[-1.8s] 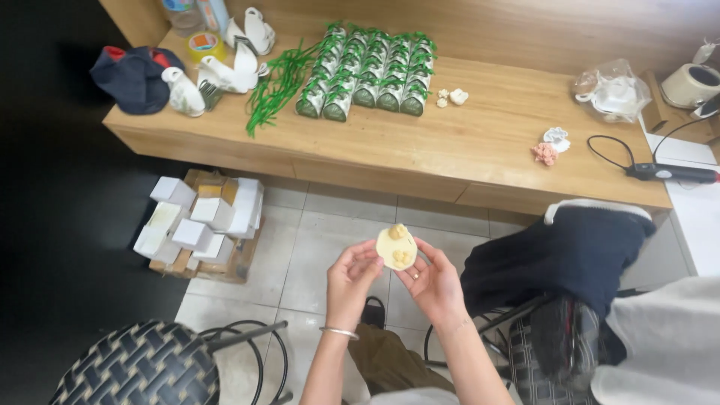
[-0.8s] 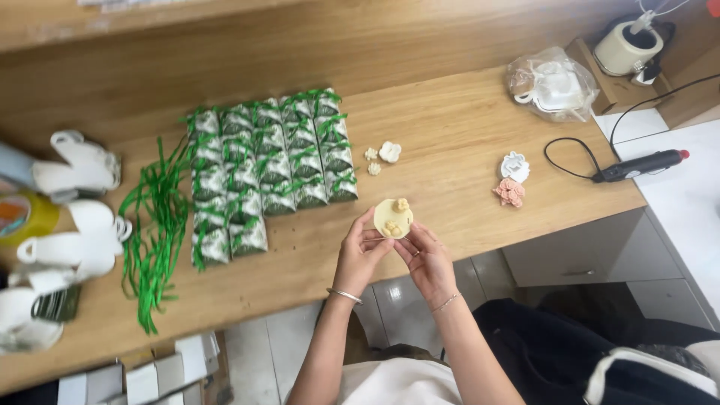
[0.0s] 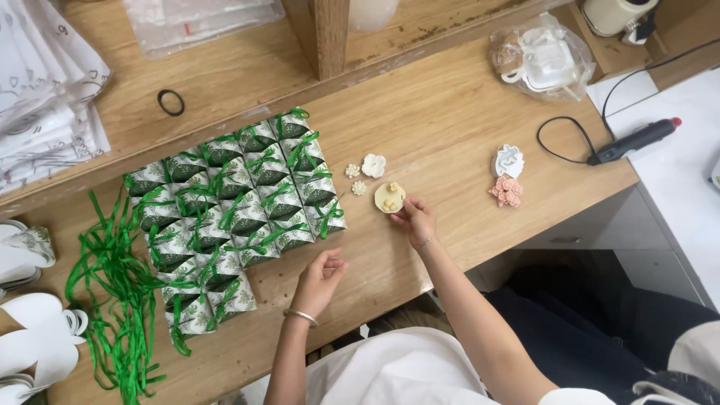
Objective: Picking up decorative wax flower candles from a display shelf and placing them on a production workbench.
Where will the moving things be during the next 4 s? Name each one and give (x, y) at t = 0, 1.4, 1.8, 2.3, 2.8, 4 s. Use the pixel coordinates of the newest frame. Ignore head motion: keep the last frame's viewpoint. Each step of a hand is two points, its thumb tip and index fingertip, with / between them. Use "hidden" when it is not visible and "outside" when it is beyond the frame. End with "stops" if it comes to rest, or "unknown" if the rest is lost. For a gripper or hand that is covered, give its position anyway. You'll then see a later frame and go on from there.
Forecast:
left hand: (345, 267)/(340, 251) (340, 275)/(332, 264) outside outside outside outside
right hand: (407, 198)/(403, 197) (354, 253)/(339, 240) outside outside outside outside

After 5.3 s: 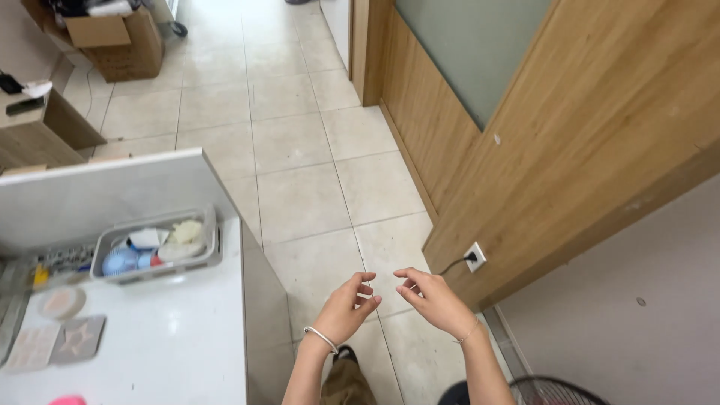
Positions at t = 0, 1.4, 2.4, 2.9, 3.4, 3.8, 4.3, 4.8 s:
left hand: (380, 297)/(372, 277) (332, 23)/(328, 25) outside outside outside outside outside outside
right hand: (398, 285)/(395, 273) (347, 16)/(346, 18) outside outside outside outside outside outside

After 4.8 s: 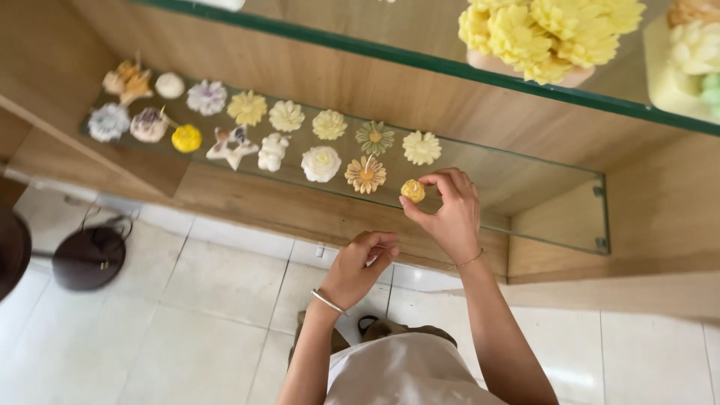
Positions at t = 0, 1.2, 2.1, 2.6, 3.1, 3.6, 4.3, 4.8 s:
small yellow flower candle: (413, 190) (575, 404) outside outside outside outside outside outside
left hand: (395, 252)/(394, 240) (561, 392)/(585, 389) outside outside outside outside outside outside
right hand: (407, 196)/(426, 184) outside outside outside outside outside outside outside

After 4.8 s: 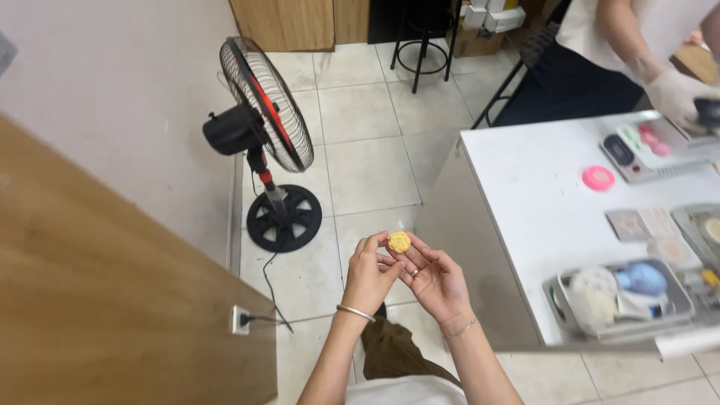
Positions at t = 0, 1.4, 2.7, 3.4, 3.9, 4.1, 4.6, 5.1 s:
small yellow flower candle: (398, 242) outside outside outside outside outside outside outside
left hand: (400, 263)/(388, 233) outside outside outside outside outside outside outside
right hand: (427, 249)/(406, 234) outside outside outside outside outside outside (687, 6)/(699, 8)

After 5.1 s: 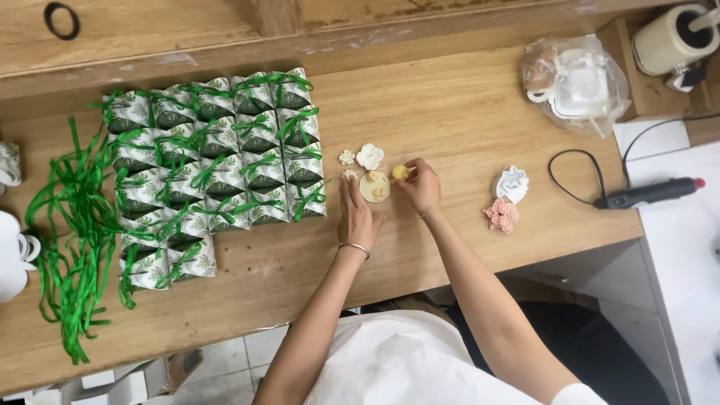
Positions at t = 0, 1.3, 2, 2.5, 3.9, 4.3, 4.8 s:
small yellow flower candle: (399, 172) (393, 149) (393, 149) (393, 149) hidden hidden hidden
left hand: (383, 216)/(351, 175) (389, 183)/(345, 150) (386, 208)/(348, 180) (265, 336)/(217, 340) outside outside outside
right hand: (393, 180)/(407, 166) (410, 174)/(410, 162) (393, 202)/(388, 195) (297, 263)/(286, 257) outside outside outside

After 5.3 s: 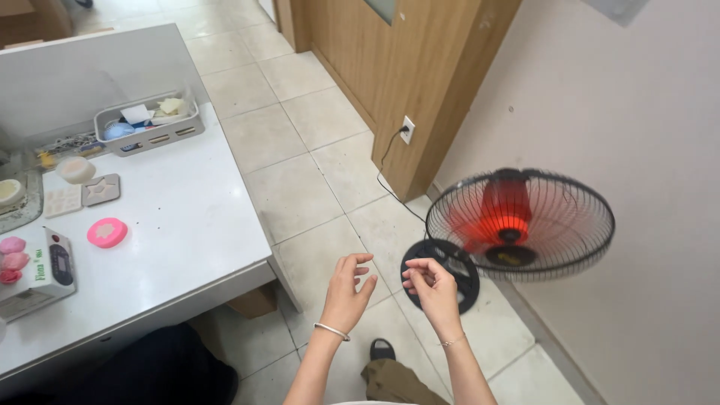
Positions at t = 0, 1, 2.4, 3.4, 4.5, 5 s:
left hand: (374, 277)/(370, 258) (299, 61)/(279, 47) outside outside outside outside
right hand: (412, 270)/(408, 263) (332, 68)/(327, 68) outside outside outside outside

